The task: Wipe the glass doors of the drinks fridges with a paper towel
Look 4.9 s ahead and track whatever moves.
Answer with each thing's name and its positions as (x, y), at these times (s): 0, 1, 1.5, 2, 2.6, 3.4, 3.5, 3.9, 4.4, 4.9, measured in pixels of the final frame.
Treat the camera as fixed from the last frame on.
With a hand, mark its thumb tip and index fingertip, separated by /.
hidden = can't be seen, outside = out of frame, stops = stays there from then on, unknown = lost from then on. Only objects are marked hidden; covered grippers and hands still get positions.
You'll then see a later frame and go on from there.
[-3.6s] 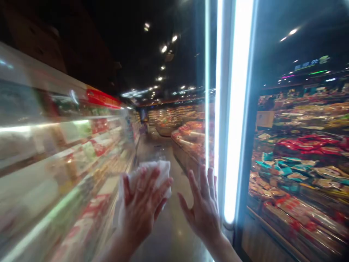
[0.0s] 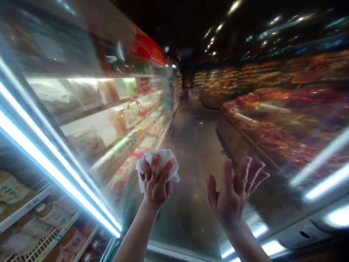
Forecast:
white paper towel: (158, 167) (93, 181) (145, 176) (238, 183) (165, 132) (26, 91) (35, 100) (46, 91) (86, 62) hidden
left hand: (166, 182)/(169, 169) (107, 181)/(94, 172) (154, 188)/(156, 178) (242, 199)/(266, 188) (176, 154)/(182, 130) (63, 118)/(32, 92) (64, 121)/(35, 95) (73, 107)/(38, 71) (112, 80)/(93, 11) unknown
right hand: (205, 182)/(224, 172) (121, 183)/(112, 173) (183, 188)/(190, 180) (273, 199)/(305, 187) (226, 161)/(269, 143) (70, 111)/(31, 66) (68, 113)/(30, 72) (80, 108)/(48, 70) (162, 68)/outside unknown

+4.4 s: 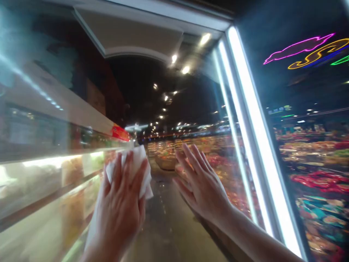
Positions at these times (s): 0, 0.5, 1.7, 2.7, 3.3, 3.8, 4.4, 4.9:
white paper towel: (129, 173) (210, 131) (150, 128) (18, 153) (111, 224) (182, 190) (236, 250) outside
left hand: (141, 182)/(148, 155) (223, 149)/(225, 128) (160, 142)/(160, 116) (54, 179)/(44, 147) (126, 225)/(128, 196) (199, 214)/(197, 188) (242, 249)/(237, 220) outside
right hand: (174, 174)/(176, 148) (234, 153)/(245, 130) (184, 151)/(187, 122) (93, 182)/(91, 142) (151, 214)/(151, 184) (211, 213)/(221, 188) (243, 235)/(248, 211) outside/(200, 242)

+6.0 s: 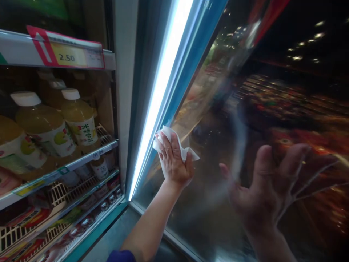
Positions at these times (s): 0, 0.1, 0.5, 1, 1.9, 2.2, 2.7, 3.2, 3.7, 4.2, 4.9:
white paper towel: (173, 148) (176, 160) (252, 203) outside (325, 196) (255, 123) (184, 132) (262, 184) outside outside (199, 201)
left hand: (185, 160)/(170, 144) (191, 168)/(180, 152) (264, 207)/(277, 194) outside (309, 226)/(346, 211) (251, 166)/(244, 128) (197, 151)/(188, 120) (267, 190)/(308, 170) outside outside (205, 197)/(190, 186)
right hand: (215, 171)/(251, 158) (218, 179)/(245, 167) (317, 228)/outside unknown

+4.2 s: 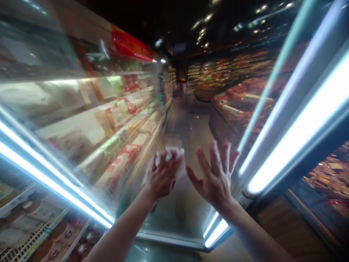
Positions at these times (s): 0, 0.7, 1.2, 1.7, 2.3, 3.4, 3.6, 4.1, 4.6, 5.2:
white paper towel: (166, 164) (100, 193) (98, 197) (113, 201) (143, 204) (142, 209) (137, 219) (111, 209) (132, 223) (133, 207)
left hand: (170, 173)/(174, 158) (106, 188)/(91, 187) (106, 196)/(94, 193) (123, 203)/(113, 199) (148, 212)/(149, 209) (147, 216)/(151, 214) (138, 216)/(141, 215) (122, 213)/(114, 211) (136, 219)/(131, 217) (138, 206)/(138, 205)
right hand: (191, 166)/(199, 151) (129, 188)/(112, 184) unknown

